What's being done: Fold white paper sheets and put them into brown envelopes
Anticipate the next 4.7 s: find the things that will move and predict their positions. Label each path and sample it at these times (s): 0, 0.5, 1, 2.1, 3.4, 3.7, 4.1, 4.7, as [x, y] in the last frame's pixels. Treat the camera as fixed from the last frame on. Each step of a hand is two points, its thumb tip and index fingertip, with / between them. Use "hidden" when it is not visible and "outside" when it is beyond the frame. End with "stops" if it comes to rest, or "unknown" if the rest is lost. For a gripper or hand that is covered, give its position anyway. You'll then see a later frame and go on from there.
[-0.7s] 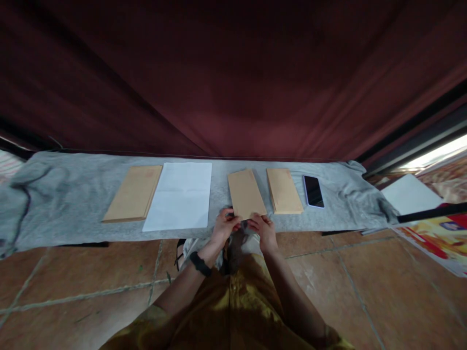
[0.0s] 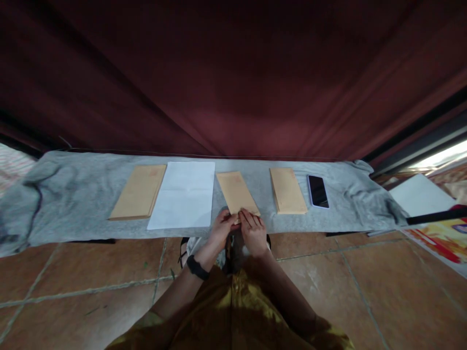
left hand: [241, 214]/[236, 212] [237, 214]/[237, 207] [232, 217]/[234, 207] [241, 236]/[242, 221] [230, 236]/[236, 221] [230, 236]/[236, 220] [232, 233]/[241, 219] [233, 231]/[242, 217]
right hand: [244, 224]/[238, 213] [246, 224]/[241, 213] [242, 230]/[238, 217] [246, 231]/[243, 218] [240, 234]/[237, 220] [242, 232]/[240, 218] [252, 230]/[251, 217] [252, 230]/[252, 217]

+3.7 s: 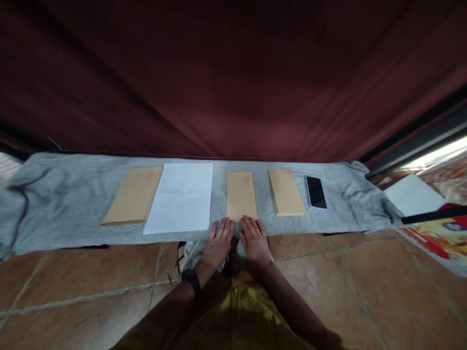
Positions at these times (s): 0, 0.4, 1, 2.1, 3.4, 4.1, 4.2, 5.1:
right hand: [242, 234]/[240, 220] [251, 233]/[250, 220] [252, 233]/[251, 220] [243, 234]/[242, 220] [253, 233]/[251, 219] stops

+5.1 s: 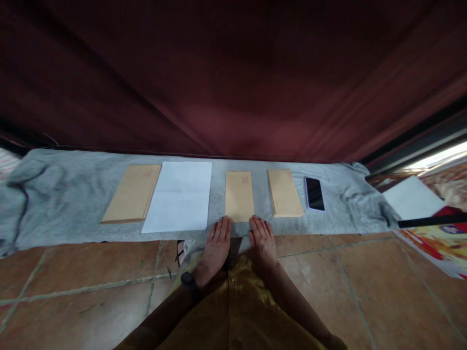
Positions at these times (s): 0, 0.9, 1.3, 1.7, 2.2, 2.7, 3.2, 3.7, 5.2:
brown envelope: [239, 195] [241, 194] [253, 190] [279, 184] [285, 192] stops
left hand: [224, 239]/[231, 222] [238, 218]/[233, 207] [263, 222]/[255, 206] [250, 229]/[250, 222] [242, 236]/[245, 233] [234, 236]/[237, 234] [225, 236]/[230, 233] [193, 231]/[185, 216] [191, 234]/[188, 219]
right hand: [252, 234]/[250, 219] [252, 232]/[253, 216] [264, 223]/[260, 215] [282, 208]/[281, 217] [287, 207]/[287, 215] [287, 207]/[284, 215] [283, 211]/[280, 219] [230, 223]/[229, 219] [208, 217]/[203, 213]

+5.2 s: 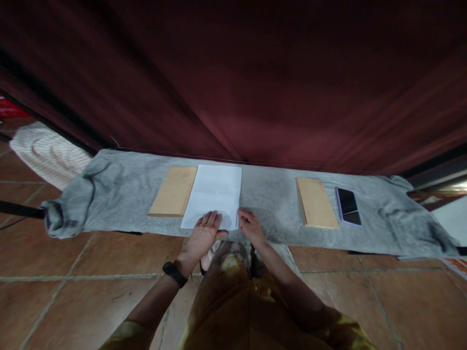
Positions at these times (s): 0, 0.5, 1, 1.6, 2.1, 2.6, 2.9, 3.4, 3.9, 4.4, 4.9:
white paper sheet: [214, 196] [213, 196] [245, 198] [248, 201] [229, 201] [239, 201] [261, 207] [267, 207] stops
left hand: [224, 233]/[221, 218] [226, 232]/[222, 216] [245, 242]/[243, 220] [233, 217]/[233, 218] [214, 213]/[210, 217] unknown
right hand: [240, 218]/[234, 214] [235, 215]/[231, 215] [273, 223]/[269, 221] [275, 226]/[274, 226] [253, 212]/[252, 206] [263, 205]/[263, 209] [284, 213]/[285, 215] [291, 214]/[290, 215] [291, 213]/[290, 214] [295, 215]/[293, 213] [294, 217]/[293, 210]

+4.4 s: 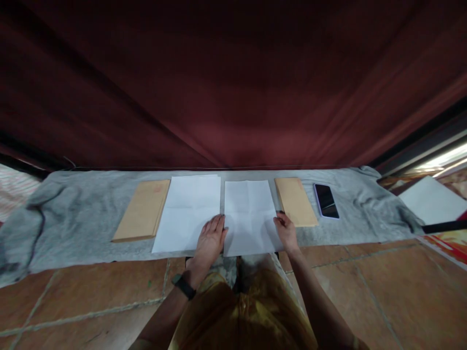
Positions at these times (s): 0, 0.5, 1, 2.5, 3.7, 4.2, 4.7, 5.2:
left hand: [226, 230]/[225, 217] [251, 236]/[251, 219] [257, 229]/[258, 215] [236, 258]/[248, 247] [225, 227]/[226, 222] [225, 222]/[221, 211] [226, 221]/[221, 209] [227, 221]/[225, 211]
right hand: [275, 218]/[274, 217] [274, 221]/[273, 213] [263, 226]/[259, 215] [283, 250]/[277, 231] [277, 226]/[274, 228] [273, 223]/[278, 212] [260, 229]/[256, 215] [251, 233]/[248, 219]

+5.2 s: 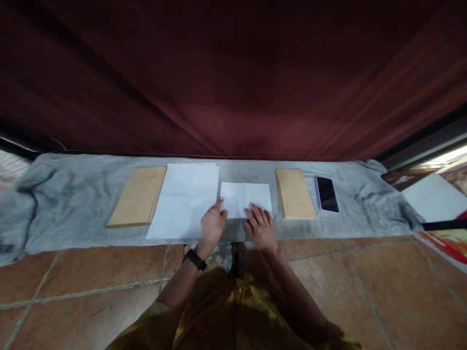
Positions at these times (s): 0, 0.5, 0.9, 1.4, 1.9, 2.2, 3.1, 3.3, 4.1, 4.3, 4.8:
left hand: [224, 211]/[222, 201] [237, 219]/[240, 208] [253, 235]/[249, 215] [251, 240]/[246, 218] [248, 241]/[241, 217] [244, 242]/[234, 218] [237, 238]/[229, 217] stops
right hand: [248, 224]/[245, 210] [249, 224]/[245, 211] [250, 226]/[246, 214] [252, 230]/[250, 216] [260, 234]/[260, 218] [264, 235]/[265, 219] [248, 233]/[248, 217] [242, 232]/[241, 216] [257, 232]/[256, 217] [262, 233]/[262, 218] [268, 234]/[268, 219]

